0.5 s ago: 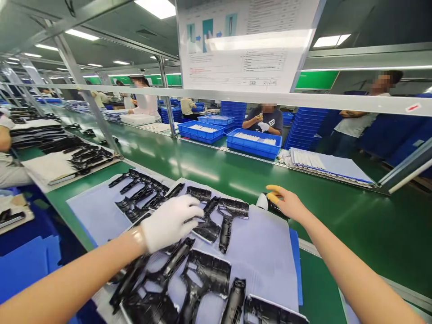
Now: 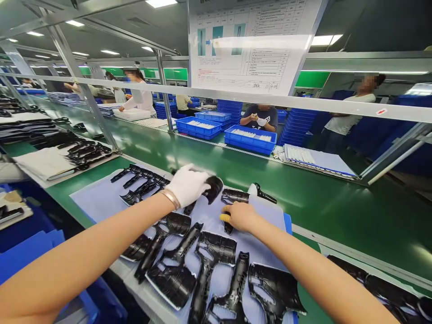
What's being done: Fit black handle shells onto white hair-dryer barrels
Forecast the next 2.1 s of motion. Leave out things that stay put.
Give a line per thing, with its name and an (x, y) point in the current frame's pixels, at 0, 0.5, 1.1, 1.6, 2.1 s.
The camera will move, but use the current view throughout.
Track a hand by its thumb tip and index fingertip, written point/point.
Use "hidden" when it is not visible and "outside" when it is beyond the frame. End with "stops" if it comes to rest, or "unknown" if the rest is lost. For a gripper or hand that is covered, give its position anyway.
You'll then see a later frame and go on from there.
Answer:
white and black hair-dryer half shell: (210, 190) (197, 221) (237, 307) outside outside
white and black hair-dryer half shell: (234, 198) (283, 213) outside outside outside
left hand: (210, 186)/(209, 188) (202, 242)/(205, 239) (242, 320)/(235, 291) outside outside
right hand: (220, 216)/(223, 213) (294, 234)/(296, 232) outside/(273, 295) outside/(263, 302) outside/(258, 309)

